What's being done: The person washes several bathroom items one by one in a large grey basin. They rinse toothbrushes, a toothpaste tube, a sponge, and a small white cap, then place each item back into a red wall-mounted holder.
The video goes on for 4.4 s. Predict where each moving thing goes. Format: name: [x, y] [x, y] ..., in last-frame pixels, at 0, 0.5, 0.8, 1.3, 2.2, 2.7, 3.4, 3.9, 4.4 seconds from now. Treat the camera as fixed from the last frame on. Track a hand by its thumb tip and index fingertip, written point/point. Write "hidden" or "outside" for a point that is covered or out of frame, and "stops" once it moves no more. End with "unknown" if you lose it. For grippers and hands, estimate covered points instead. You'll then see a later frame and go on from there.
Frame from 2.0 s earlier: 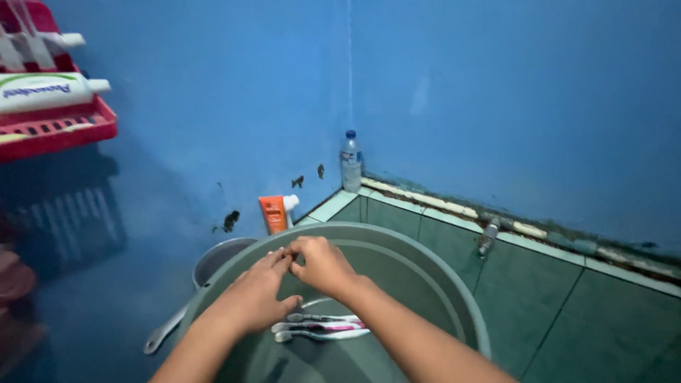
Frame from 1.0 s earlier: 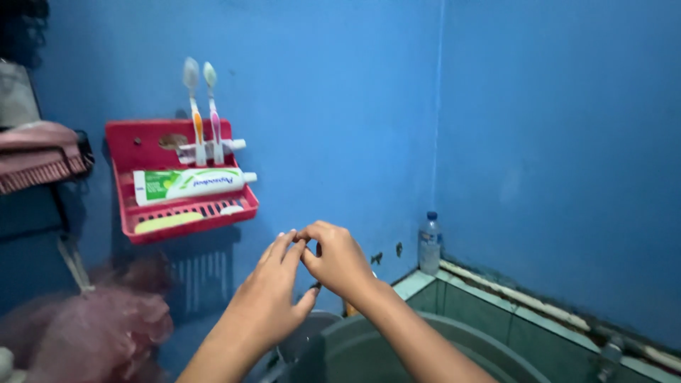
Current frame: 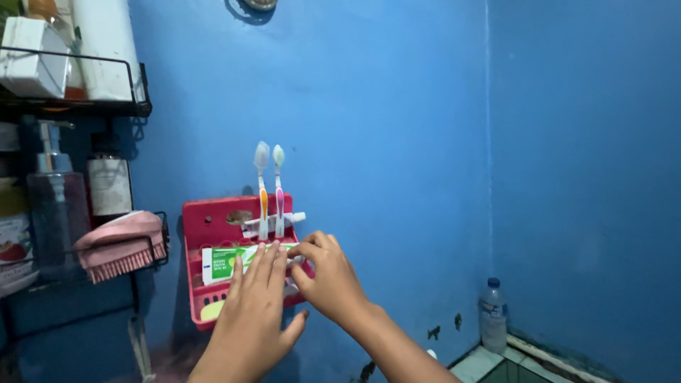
small flattened white toothpaste tube: [272, 223] [272, 223] [272, 223] [276, 226] [310, 224] [311, 223] [332, 220] [373, 239] [391, 279]
left hand: [305, 314]/[282, 247] [311, 299]/[272, 238] [313, 300]/[274, 238] [315, 299]/[274, 237] [320, 278]/[274, 232] [331, 264]/[318, 208] [333, 251]/[344, 211] [359, 244]/[363, 235] [366, 285]/[379, 271]
right hand: [295, 265]/[292, 256] [296, 242]/[289, 221] [293, 235]/[292, 218] [303, 225]/[296, 216] [332, 224]/[329, 217] [331, 223]/[328, 218] [355, 222]/[351, 217] [389, 239]/[382, 230] [408, 282]/[399, 267]

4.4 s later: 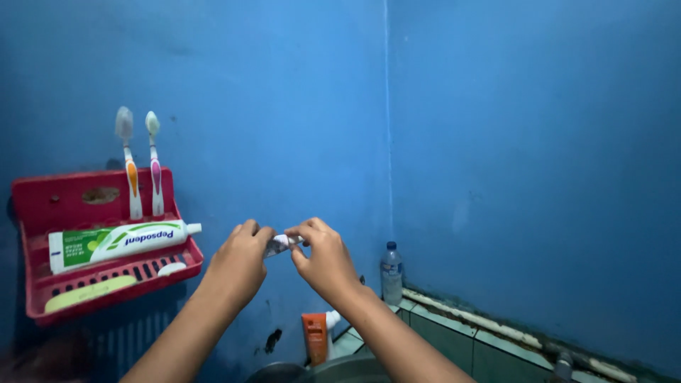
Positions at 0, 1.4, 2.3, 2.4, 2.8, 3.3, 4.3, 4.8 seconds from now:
small flattened white toothpaste tube: [279, 245] [318, 364] outside outside outside outside outside outside
left hand: [256, 253]/[270, 239] [300, 366]/[300, 339] outside outside outside outside outside outside
right hand: [295, 246]/[286, 233] [337, 355]/[329, 341] [360, 381]/[354, 371] outside/[358, 374] outside outside outside outside

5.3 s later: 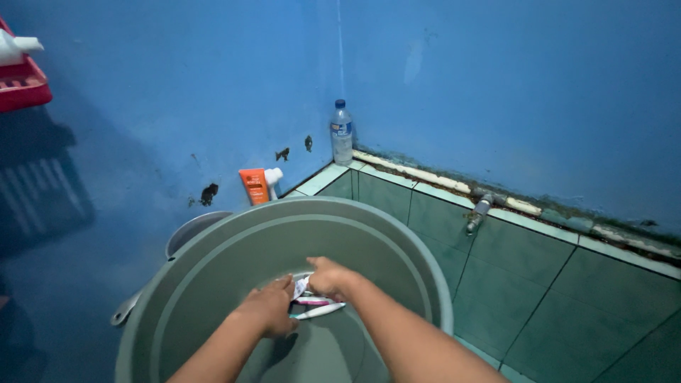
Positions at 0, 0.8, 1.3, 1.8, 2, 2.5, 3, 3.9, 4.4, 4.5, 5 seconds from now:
small flattened white toothpaste tube: [301, 285] [290, 294] [281, 300] stops
green and white Pepsodent toothpaste tube: [7, 48] [7, 48] [7, 48] [7, 48] [7, 48] [7, 48] [7, 48] outside outside outside outside
left hand: [295, 327]/[291, 281] [291, 301]/[277, 253] [229, 252]/[227, 211] [140, 212]/[130, 161] [94, 195]/[87, 146] outside outside outside outside outside outside
right hand: [318, 291]/[312, 261] [287, 282]/[282, 244] [226, 233]/[222, 210] [137, 179]/[140, 158] [81, 159]/[89, 133] outside outside outside outside outside outside

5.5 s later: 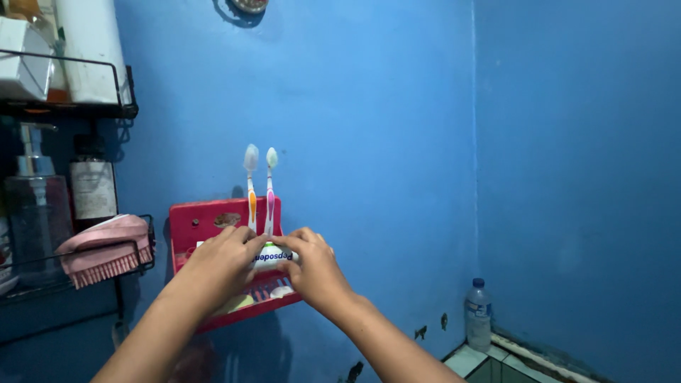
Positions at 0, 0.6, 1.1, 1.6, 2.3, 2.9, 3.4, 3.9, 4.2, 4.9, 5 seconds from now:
green and white Pepsodent toothpaste tube: [252, 255] [296, 254] [355, 272] [404, 303] [424, 373] outside outside outside outside outside outside
left hand: [251, 273]/[269, 236] [295, 266]/[310, 233] [347, 289]/[365, 248] [386, 312]/[401, 276] outside/[417, 336] outside/[422, 372] outside outside outside outside outside
right hand: [280, 267]/[270, 239] [320, 271]/[315, 237] [376, 288]/[370, 253] [422, 316]/[412, 284] [442, 382]/[427, 350] outside/[432, 382] outside outside outside outside outside

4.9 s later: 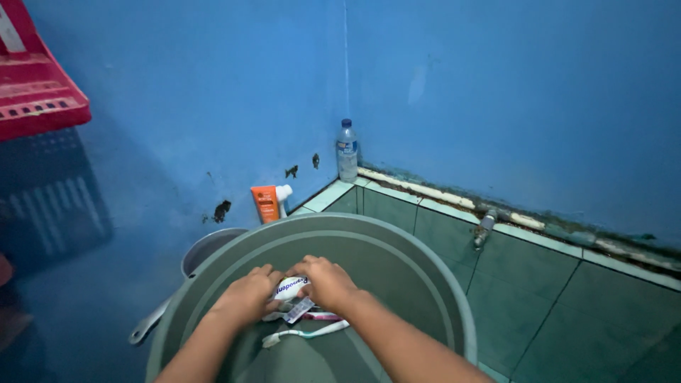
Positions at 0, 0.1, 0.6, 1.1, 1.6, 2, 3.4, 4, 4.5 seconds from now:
green and white Pepsodent toothpaste tube: [281, 290] [284, 290] [301, 293] [304, 297] [312, 302] [313, 302] [296, 309] [296, 309] hidden
left hand: [276, 306]/[279, 280] [279, 307]/[281, 281] [293, 311]/[294, 289] [296, 313]/[299, 292] [304, 316]/[308, 298] [308, 316]/[307, 302] [264, 265]/[265, 244] [198, 229]/[203, 210] [101, 184]/[100, 160]
right hand: [302, 295]/[289, 276] [304, 296]/[291, 278] [318, 300]/[306, 282] [320, 304]/[309, 287] [328, 308]/[316, 292] [329, 307]/[320, 291] [274, 269]/[268, 259] [206, 236]/[194, 219] [106, 191]/[90, 173]

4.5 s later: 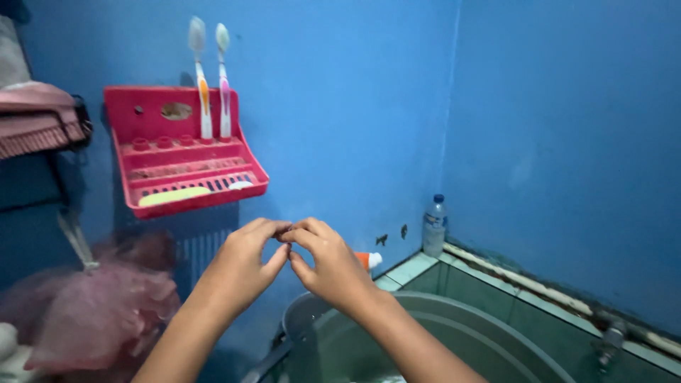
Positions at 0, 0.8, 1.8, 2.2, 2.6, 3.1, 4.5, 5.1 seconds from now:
pale yellow soap bar: [173, 196] [173, 196] [184, 200] [186, 200] [188, 191] [207, 203] [280, 320] [302, 355]
left hand: [285, 247]/[285, 227] [201, 207]/[191, 173] [195, 212]/[178, 178] [188, 209]/[184, 178] [169, 185]/[174, 175] [187, 194]/[194, 175] [267, 310]/[276, 299] [286, 351]/[301, 330]
right hand: [290, 254]/[283, 239] [223, 215]/[210, 196] [195, 196]/[192, 195] [201, 193]/[194, 182] [203, 185]/[196, 171] [223, 191]/[213, 179] [292, 308]/[285, 300] [319, 342]/[313, 332]

